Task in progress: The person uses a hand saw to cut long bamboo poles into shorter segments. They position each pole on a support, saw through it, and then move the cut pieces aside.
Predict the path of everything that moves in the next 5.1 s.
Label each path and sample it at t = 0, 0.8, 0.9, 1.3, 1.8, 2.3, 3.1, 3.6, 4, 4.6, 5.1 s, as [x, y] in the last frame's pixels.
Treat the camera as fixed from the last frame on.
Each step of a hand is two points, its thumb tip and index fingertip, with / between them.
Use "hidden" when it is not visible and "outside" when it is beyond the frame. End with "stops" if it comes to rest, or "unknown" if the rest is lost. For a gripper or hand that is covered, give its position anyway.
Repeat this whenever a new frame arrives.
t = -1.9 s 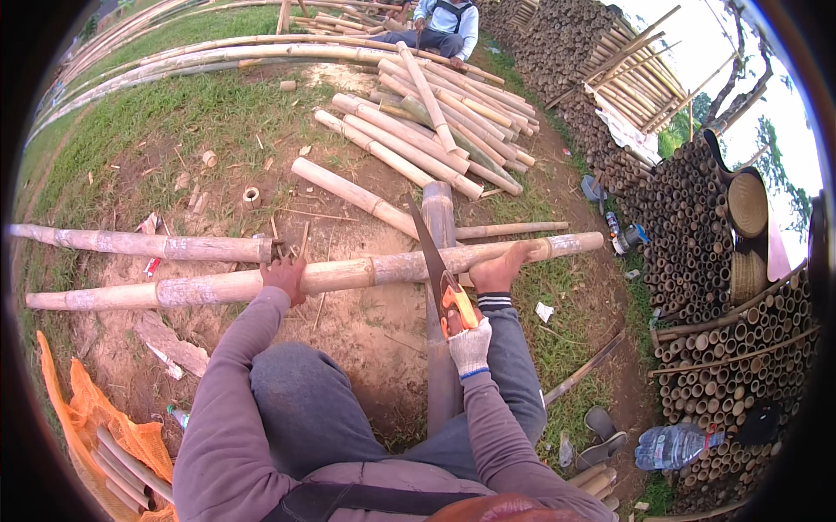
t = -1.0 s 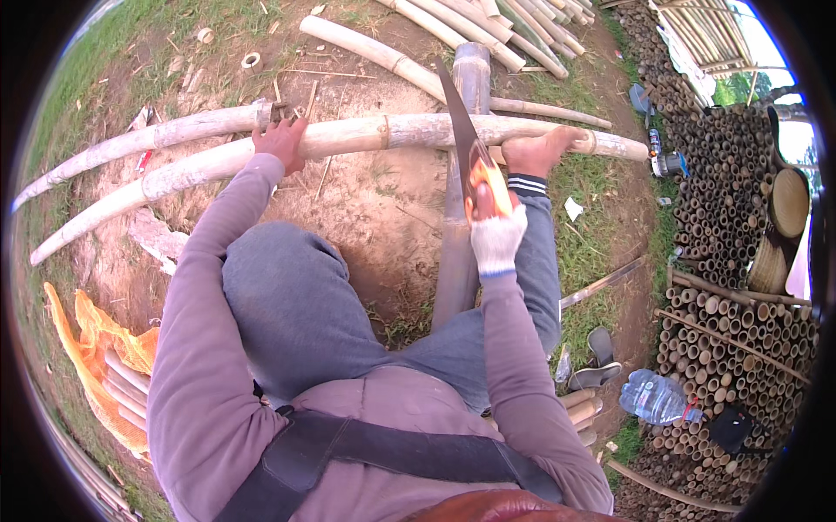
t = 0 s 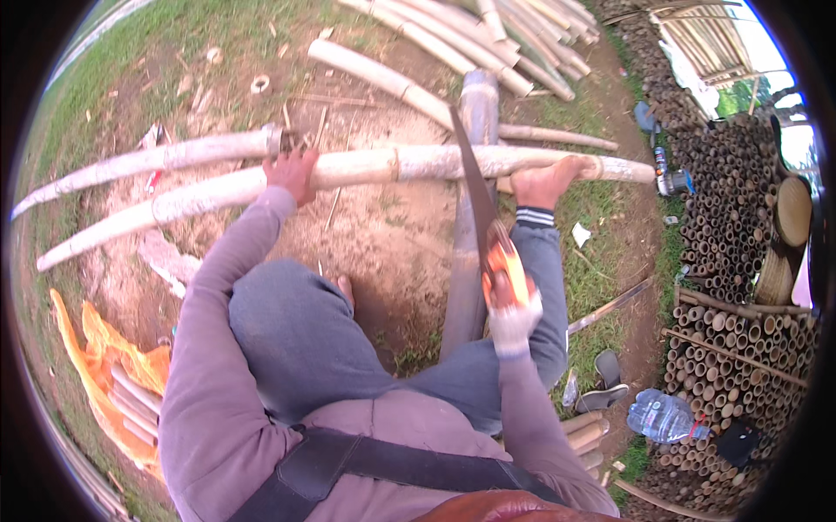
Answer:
hand saw with orange handle: [485, 215] [479, 175] [478, 175] [480, 173] [490, 262] [490, 245] [485, 182] [513, 272] [524, 294] [487, 212] [480, 190]
right hand: [500, 274]/[505, 276] [498, 206]/[499, 196] [497, 207]/[498, 196] [498, 207]/[499, 196] [514, 325]/[516, 301] [516, 297]/[514, 278] [508, 220]/[506, 214] [531, 334]/[536, 312] [555, 370]/[545, 344] [507, 260]/[513, 242] [501, 235]/[503, 223]

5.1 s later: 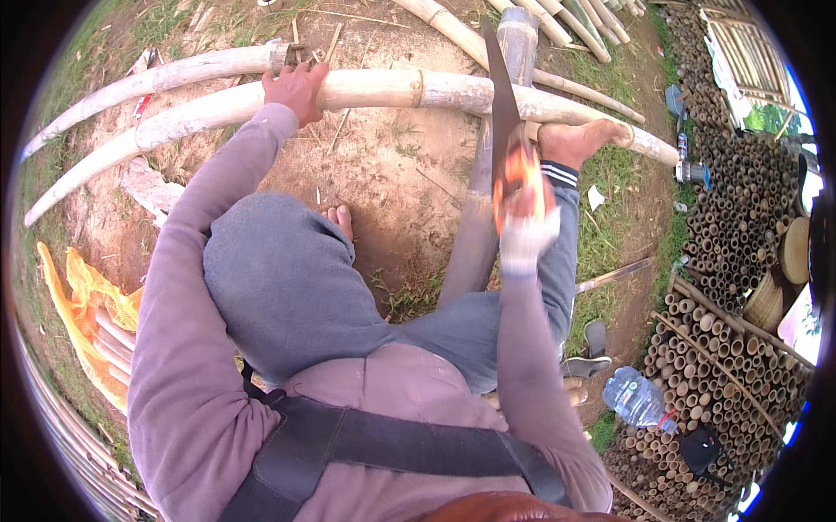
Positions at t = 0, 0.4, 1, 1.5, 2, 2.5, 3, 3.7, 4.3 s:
hand saw with orange handle: [508, 130] [511, 210] [513, 197] [514, 169] [507, 128] [510, 105] [510, 115] [501, 114] [511, 107]
long bamboo pole: [340, 89] [339, 89] [310, 93] [287, 88] [280, 91] [343, 87] [350, 89] [337, 86] [321, 82]
right hand: [526, 184]/[528, 171] [527, 279]/[530, 255] [528, 275]/[531, 250] [528, 172]/[521, 163] [522, 171]/[517, 179] [523, 145]/[522, 147] [524, 151]/[524, 145] [513, 151]/[516, 145] [513, 130]/[510, 143]

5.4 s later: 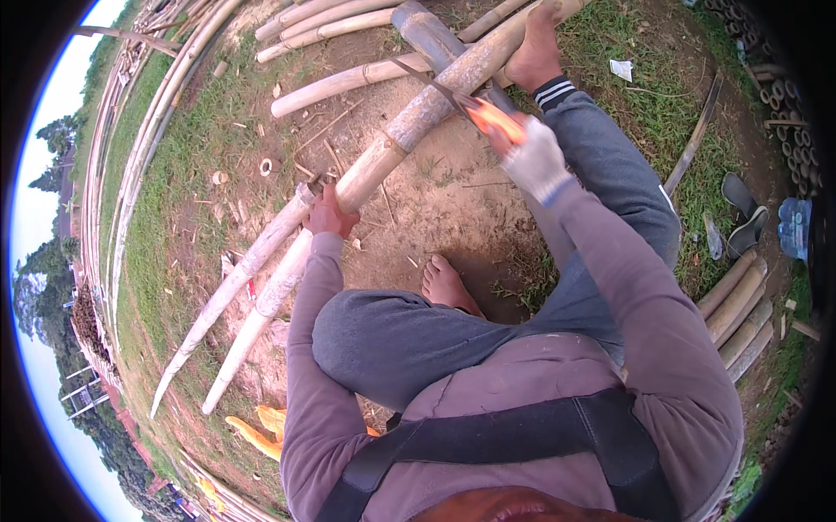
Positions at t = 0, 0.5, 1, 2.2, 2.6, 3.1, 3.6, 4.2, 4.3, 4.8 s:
hand saw with orange handle: [468, 107] [495, 140] [525, 170] [468, 111] [531, 167] [528, 161] [458, 101] [493, 142] [523, 166] [477, 124]
right hand: [490, 130]/[505, 125] [523, 170]/[531, 165] [566, 218]/[567, 210] [535, 170]/[543, 163] [578, 210]/[574, 208] [566, 200]/[568, 201] [485, 118]/[493, 120] [531, 173]/[536, 172] [571, 210]/[572, 208] [511, 162]/[520, 157]

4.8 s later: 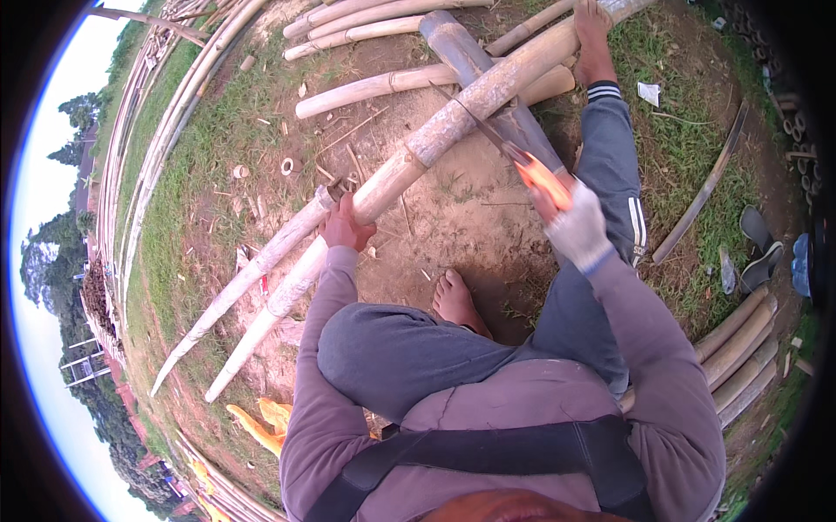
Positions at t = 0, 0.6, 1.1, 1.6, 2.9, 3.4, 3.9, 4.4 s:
hand saw with orange handle: [507, 147] [519, 171] [506, 149] [486, 121] [476, 113] [493, 131] [541, 148] [671, 232]
long bamboo pole: [364, 206] [353, 215] [355, 210] [354, 209] [344, 215] [346, 214] [350, 234] [301, 317]
left hand: [370, 224]/[350, 193] [368, 227]/[345, 193] [368, 225]/[348, 194] [369, 223]/[348, 192] [363, 225]/[344, 191] [365, 223]/[343, 190] [376, 237]/[360, 208] [446, 184]/[428, 134]
right hand: [536, 190]/[546, 186] [550, 216]/[555, 214] [536, 193]/[546, 193] [517, 160]/[528, 157] [498, 150]/[519, 156] [516, 169]/[531, 171] [588, 214]/[592, 219] [645, 265]/[653, 274]

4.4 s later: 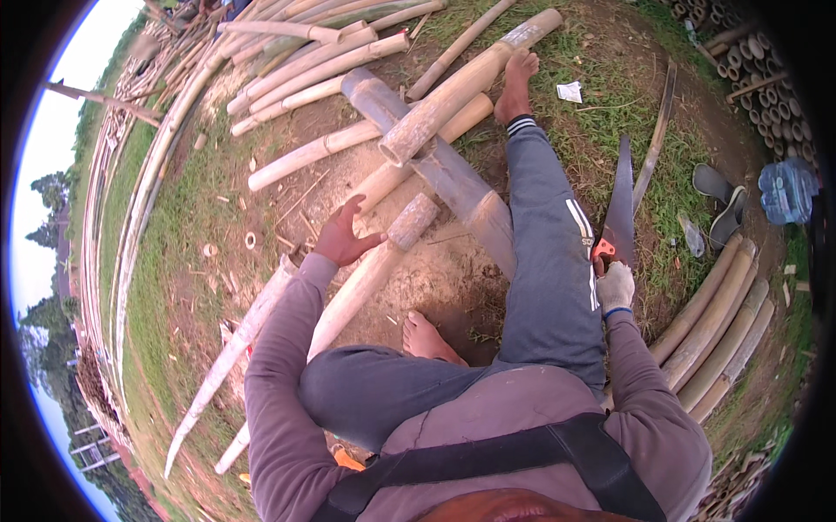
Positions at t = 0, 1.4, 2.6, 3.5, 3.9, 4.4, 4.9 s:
short cut bamboo segment: [470, 84] [729, 350] hidden hidden hidden hidden hidden
left hand: [384, 236]/[359, 193] [420, 193]/[410, 162] [356, 247]/[335, 214] [293, 284]/[292, 263] [345, 313]/[332, 280] [364, 336]/[347, 304] [319, 372]/[313, 360]
right hand: [598, 256]/[610, 262] [683, 386]/[694, 393] [613, 313]/[622, 310] [541, 127]/[540, 117] [465, 230]/[459, 213] [456, 278]/[445, 262] [468, 265]/[465, 254]

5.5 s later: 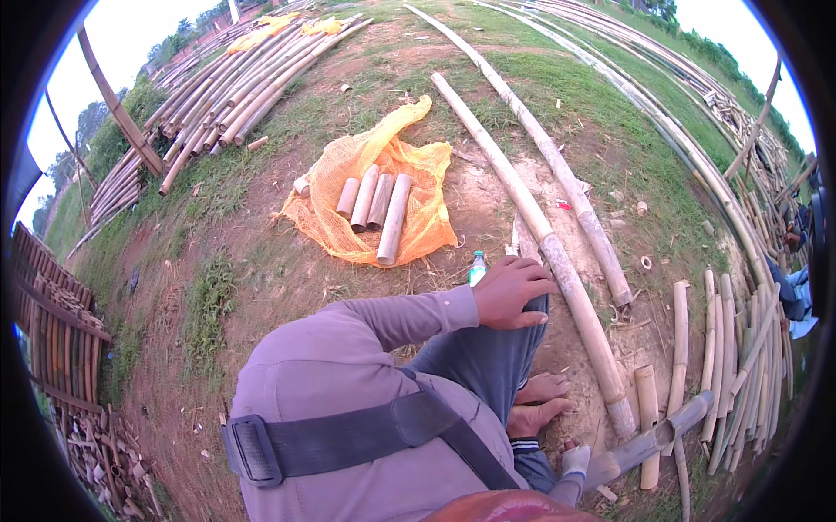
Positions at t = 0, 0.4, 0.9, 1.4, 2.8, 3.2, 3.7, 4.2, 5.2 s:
left hand: [541, 318]/[555, 288] [513, 367]/[542, 332] [510, 352]/[533, 321] [511, 350]/[532, 318] [505, 344]/[521, 313] [509, 346]/[527, 316] [508, 346]/[525, 314] stops

